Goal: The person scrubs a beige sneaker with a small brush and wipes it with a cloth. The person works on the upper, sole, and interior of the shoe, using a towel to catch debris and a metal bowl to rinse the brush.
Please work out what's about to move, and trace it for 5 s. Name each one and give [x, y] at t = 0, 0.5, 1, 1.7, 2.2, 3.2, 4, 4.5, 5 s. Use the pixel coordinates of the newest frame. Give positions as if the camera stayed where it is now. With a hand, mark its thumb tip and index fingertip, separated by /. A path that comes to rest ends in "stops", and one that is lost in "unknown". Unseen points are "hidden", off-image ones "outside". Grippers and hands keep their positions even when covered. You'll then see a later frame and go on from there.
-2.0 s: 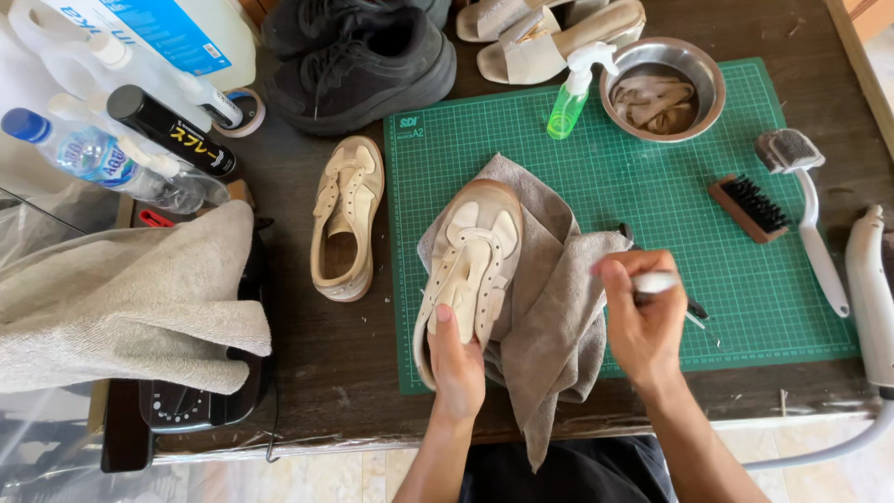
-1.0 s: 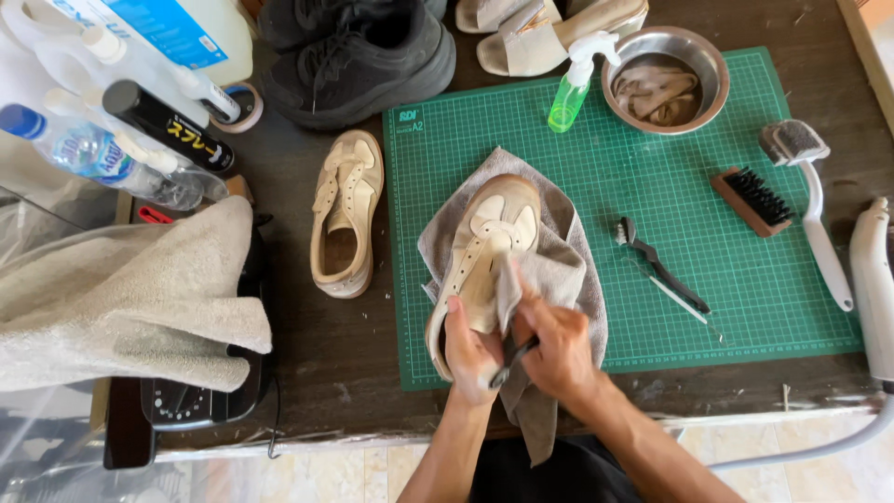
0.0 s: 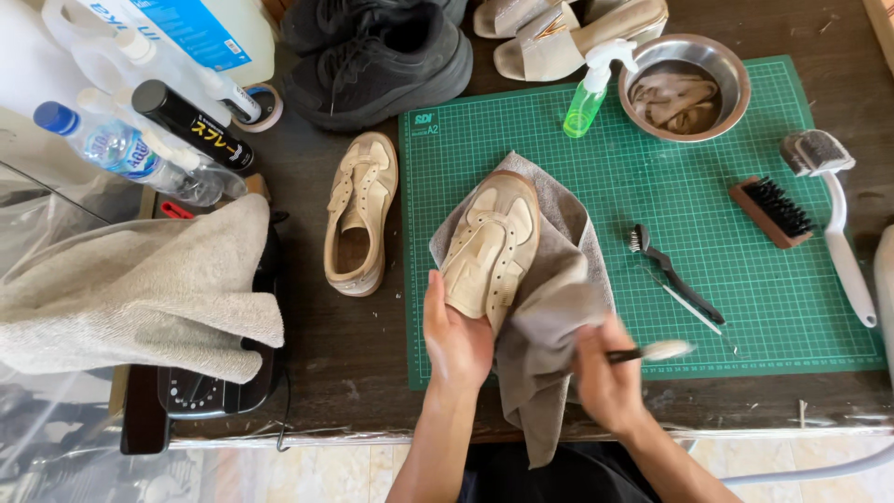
beige sneaker: [489, 258] [492, 254] [493, 254] [486, 259] [521, 263] [494, 256] [508, 250] [512, 242] [502, 251]
black toothbrush with white end: [636, 354] [572, 396] [612, 378] [667, 283] [593, 326] [775, 73] [760, 111] [737, 129] [575, 251]
left hand: [431, 270]/[475, 239] [439, 269]/[483, 240] [441, 255]/[478, 235] [419, 274]/[468, 236] [484, 306]/[510, 248] [489, 267]/[483, 232] [541, 285]/[490, 263] [516, 252]/[508, 261] [491, 258]/[496, 246]
right hand: [583, 326]/[570, 335] [560, 351]/[560, 370] [588, 345]/[570, 353] [652, 275]/[675, 252] [559, 325]/[558, 310] [779, 76]/[781, 67] [760, 117]/[760, 104] [740, 139]/[744, 119] [569, 239]/[581, 245]

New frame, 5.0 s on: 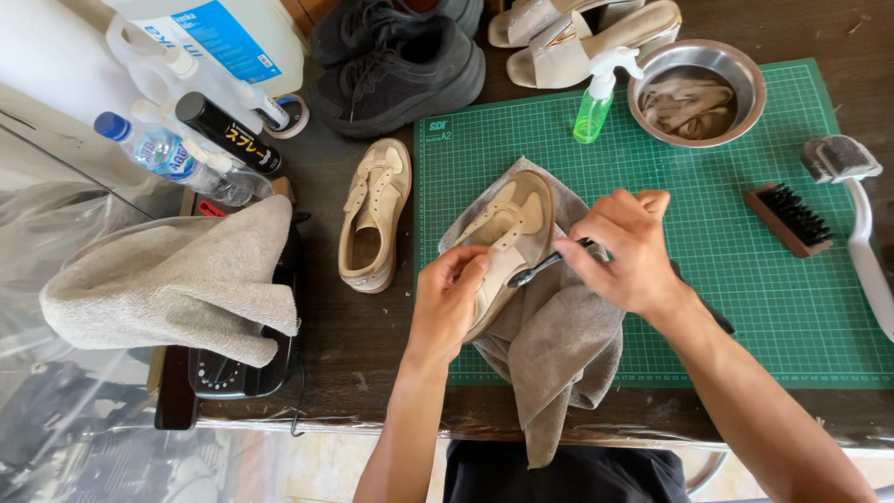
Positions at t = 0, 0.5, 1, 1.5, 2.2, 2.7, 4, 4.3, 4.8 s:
black toothbrush with white end: [566, 253] [597, 246] [567, 263] [565, 246] [566, 255] [576, 242] [557, 262] [571, 248] [578, 244]
left hand: [486, 258]/[493, 247] [518, 296]/[513, 246] [525, 308]/[524, 258] [515, 303]/[513, 243] [519, 293]/[524, 253] [519, 293]/[518, 250] stops
right hand: [559, 241]/[573, 248] [593, 227]/[609, 243] [555, 234]/[580, 255] [557, 219]/[575, 237] [560, 229]/[577, 246] [574, 217]/[589, 242] [550, 234]/[571, 254] [568, 221]/[586, 238] [572, 216]/[591, 239]

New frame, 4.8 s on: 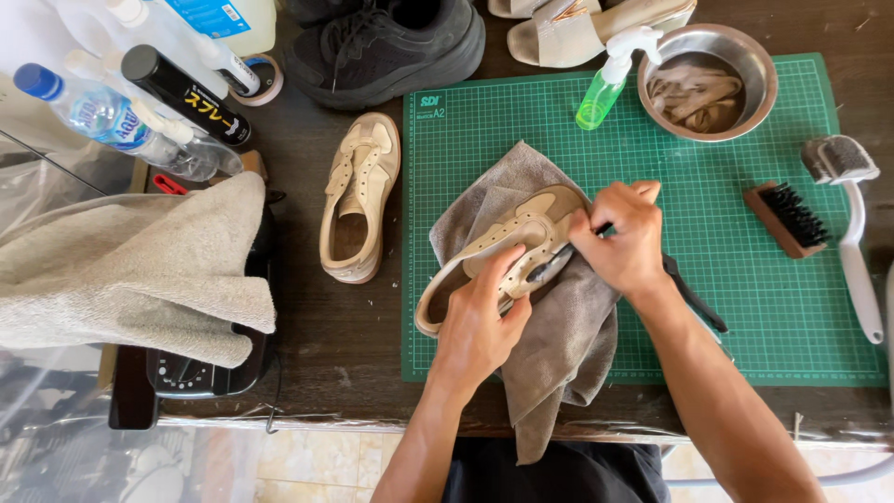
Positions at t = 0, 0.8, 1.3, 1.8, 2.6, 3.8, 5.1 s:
black toothbrush with white end: [584, 240] [557, 255] [555, 260] [558, 259] [578, 241] [573, 245] [559, 260]
left hand: [525, 296]/[527, 243] [524, 293]/[523, 242] [527, 296]/[525, 245] [526, 299]/[524, 244] [538, 308]/[521, 242] [556, 307]/[527, 238] [490, 265]/[511, 254]
right hand: [578, 210]/[598, 235] [560, 219]/[578, 241] [556, 227]/[573, 253] [559, 222]/[577, 254] [577, 205]/[595, 235] [577, 209]/[593, 238] [561, 226]/[576, 252]

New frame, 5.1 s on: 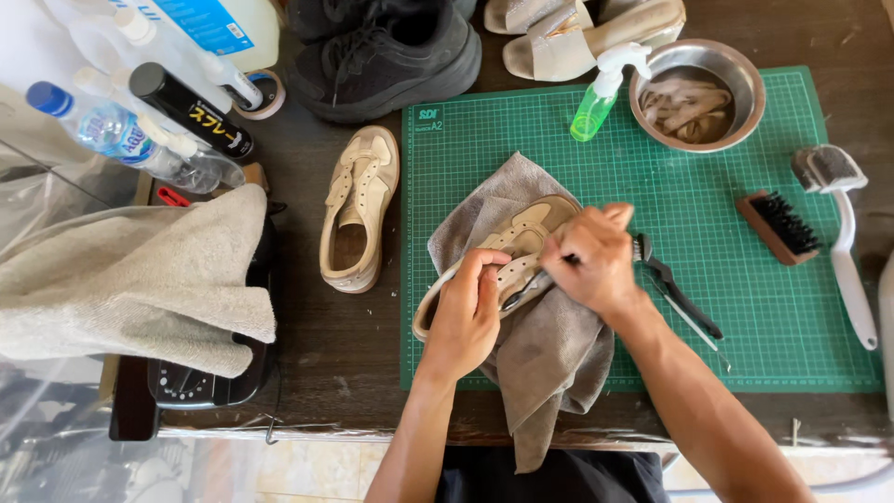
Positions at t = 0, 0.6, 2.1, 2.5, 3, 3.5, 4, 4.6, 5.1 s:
black toothbrush with white end: [555, 268] [575, 248] [554, 265] [562, 254] [552, 260] [546, 271] [546, 271] [568, 253] [573, 252]
right hand: [555, 235]/[571, 259] [571, 217]/[588, 241] [556, 232]/[571, 255] [562, 220]/[576, 245] [559, 225]/[570, 249] [543, 242]/[556, 264] [540, 238]/[557, 264] [571, 221]/[585, 244] [575, 215]/[591, 246]

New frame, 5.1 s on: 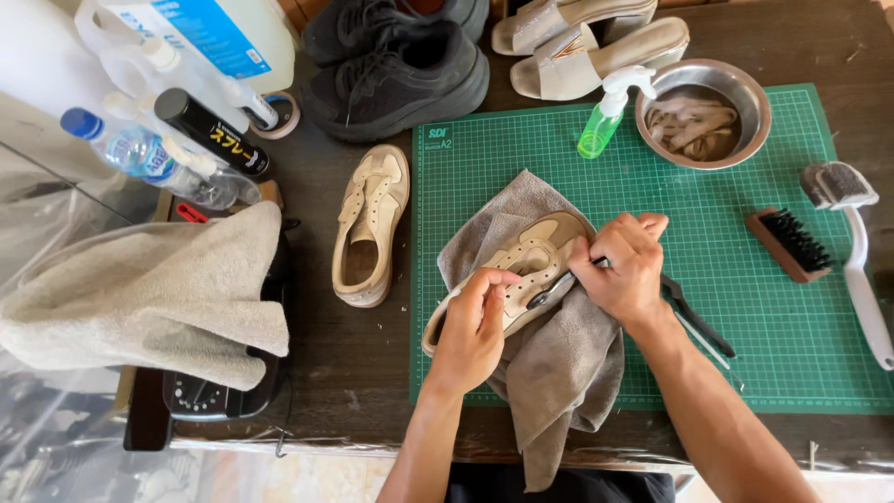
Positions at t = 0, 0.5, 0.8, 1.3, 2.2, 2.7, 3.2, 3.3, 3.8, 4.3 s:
black toothbrush with white end: [580, 271] [582, 274] [562, 289] [557, 294] [556, 291] [612, 250] [564, 272] [577, 267] [569, 274] [568, 274]
left hand: [492, 291]/[516, 285] [494, 294]/[518, 291] [492, 291]/[516, 288] [499, 285]/[517, 289] [500, 285]/[518, 287] [533, 320]/[533, 286] [497, 298]/[522, 284] [506, 292]/[527, 277] stops
right hand: [582, 235]/[598, 266] [583, 239]/[598, 264] [566, 252]/[582, 280] [561, 253]/[572, 286] [548, 248]/[570, 286] [617, 225]/[623, 245] [539, 276]/[574, 264] [557, 268]/[592, 260] [563, 245]/[589, 264] [559, 242]/[585, 264]

